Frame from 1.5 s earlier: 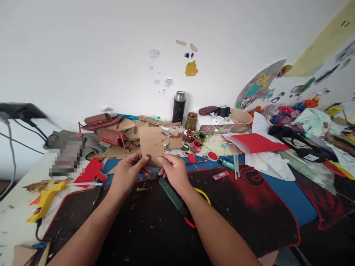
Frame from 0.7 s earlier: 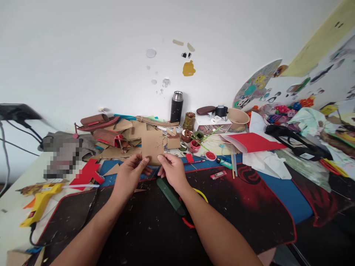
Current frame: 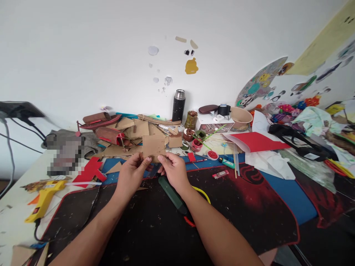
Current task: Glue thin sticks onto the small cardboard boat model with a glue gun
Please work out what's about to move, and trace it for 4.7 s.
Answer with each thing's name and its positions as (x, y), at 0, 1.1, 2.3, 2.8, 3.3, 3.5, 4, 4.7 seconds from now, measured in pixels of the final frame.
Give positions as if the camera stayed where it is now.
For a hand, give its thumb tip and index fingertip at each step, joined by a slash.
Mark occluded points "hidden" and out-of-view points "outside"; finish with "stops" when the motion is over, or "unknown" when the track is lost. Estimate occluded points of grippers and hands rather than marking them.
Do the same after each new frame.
brown cardboard piece with white label: (154, 148) (155, 150) (155, 154) (154, 154) (153, 156) (153, 157) (155, 158) (154, 155)
left hand: (153, 157)/(149, 163) (155, 158)/(153, 161) (155, 157)/(153, 161) (156, 158)/(154, 158) (152, 157)/(148, 165) (152, 159)/(149, 166) (156, 158)/(153, 165) (153, 159)/(152, 162)

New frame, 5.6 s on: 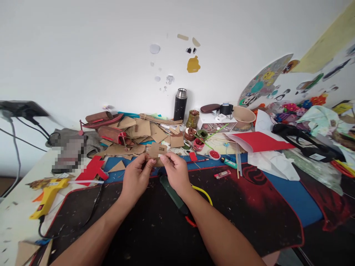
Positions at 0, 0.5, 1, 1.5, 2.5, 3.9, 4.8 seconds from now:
brown cardboard piece with white label: (157, 152) (151, 139) (158, 147) (155, 152) (152, 160) (131, 151) (150, 151)
dark green utility knife: (174, 194) (174, 194) (174, 194) (174, 194) (174, 194) (176, 174) hidden
scissors with red and yellow handles: (200, 195) (200, 195) (200, 195) (200, 195) (200, 195) (196, 175) (193, 161)
left hand: (154, 160)/(151, 168) (144, 159)/(145, 159) (150, 156)/(148, 149) (153, 158)/(152, 161) (152, 157)/(153, 155) (133, 150)/(134, 146) (151, 157)/(153, 152)
right hand: (161, 156)/(160, 163) (171, 148)/(166, 153) (159, 156)/(165, 163) (157, 158)/(160, 164) (155, 159)/(155, 164) (176, 190)/(178, 189) (151, 154)/(151, 156)

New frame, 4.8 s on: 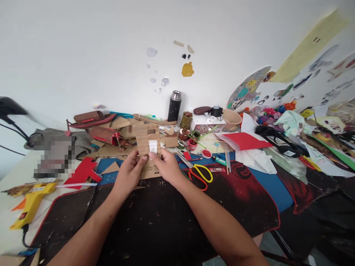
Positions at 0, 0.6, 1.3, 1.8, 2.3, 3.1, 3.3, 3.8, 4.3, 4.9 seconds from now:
brown cardboard piece with white label: (148, 150) (160, 146) (140, 147) (149, 142) (144, 149) (141, 145) (136, 144) (149, 147) (155, 148) (151, 160)
black desk mat with red trim: (177, 216) (177, 216) (180, 208) (181, 202) stops
left hand: (150, 156)/(150, 151) (165, 177)/(166, 165) unknown
right hand: (149, 153)/(148, 155) (161, 149)/(161, 154) (140, 150)/(144, 157) (150, 144)/(149, 147) (147, 152)/(146, 153) (156, 148)/(155, 137) (161, 142)/(157, 136) (165, 138)/(164, 147) (161, 141)/(164, 153) (156, 144)/(154, 152)

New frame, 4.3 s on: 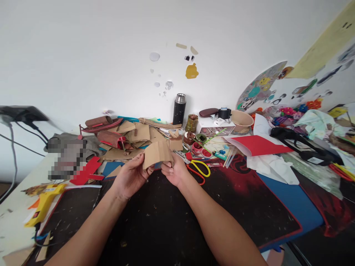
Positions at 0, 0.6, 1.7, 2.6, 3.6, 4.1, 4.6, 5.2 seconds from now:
brown cardboard piece with white label: (157, 153) (153, 165) (151, 172) (130, 169) (125, 160) (127, 161) (117, 157) (137, 159)
metal ruler: hidden hidden hidden hidden (156, 156) (155, 157) (154, 151) (151, 149)
left hand: (147, 156)/(148, 153) (142, 151)/(150, 154) (141, 153)/(142, 158) (141, 154)/(136, 165) (130, 151)/(132, 148) (130, 150)/(132, 150) (119, 147)/(122, 148) (135, 151)/(139, 152)
right hand: (164, 146)/(166, 158) (159, 148)/(156, 157) (162, 149)/(161, 156) (162, 146)/(156, 150) (162, 165)/(159, 162) (165, 164)/(163, 159) (159, 151)/(160, 151) (151, 153)/(154, 153)

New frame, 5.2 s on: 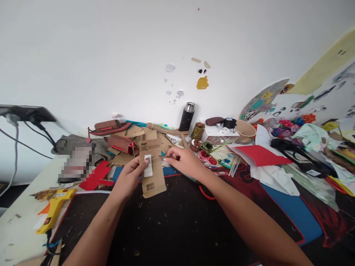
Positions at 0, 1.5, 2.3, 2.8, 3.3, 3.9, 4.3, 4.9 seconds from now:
brown cardboard piece with white label: (152, 167) (153, 172) (155, 178) (159, 181) (162, 174) stops
metal ruler: (164, 157) (179, 160) (176, 162) (177, 164) (181, 162) (182, 162) (182, 162) (179, 160)
left hand: (152, 160)/(153, 159) (151, 162)/(148, 157) (159, 167)/(155, 155) (162, 168)/(160, 156) (165, 164)/(164, 165) (163, 163)/(164, 162) (163, 163)/(164, 164) (161, 162)/(161, 163)
right hand: (164, 161)/(167, 160) (178, 156)/(177, 165) (175, 158)/(179, 170) (171, 161)/(172, 170) (174, 159)/(178, 171) stops

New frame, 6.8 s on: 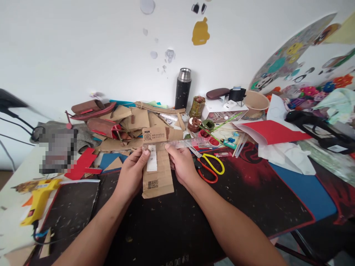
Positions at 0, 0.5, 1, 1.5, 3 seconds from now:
brown cardboard piece with white label: (157, 163) (158, 155) (149, 147) (152, 139) (146, 136)
left hand: (151, 150)/(155, 147) (156, 159)/(158, 149) (143, 147)/(146, 139) (157, 156)/(157, 153) (154, 153)/(152, 151)
right hand: (165, 144)/(170, 151) (168, 141)/(174, 153) (161, 145)/(167, 155) (163, 143)/(169, 153) (158, 148)/(163, 155)

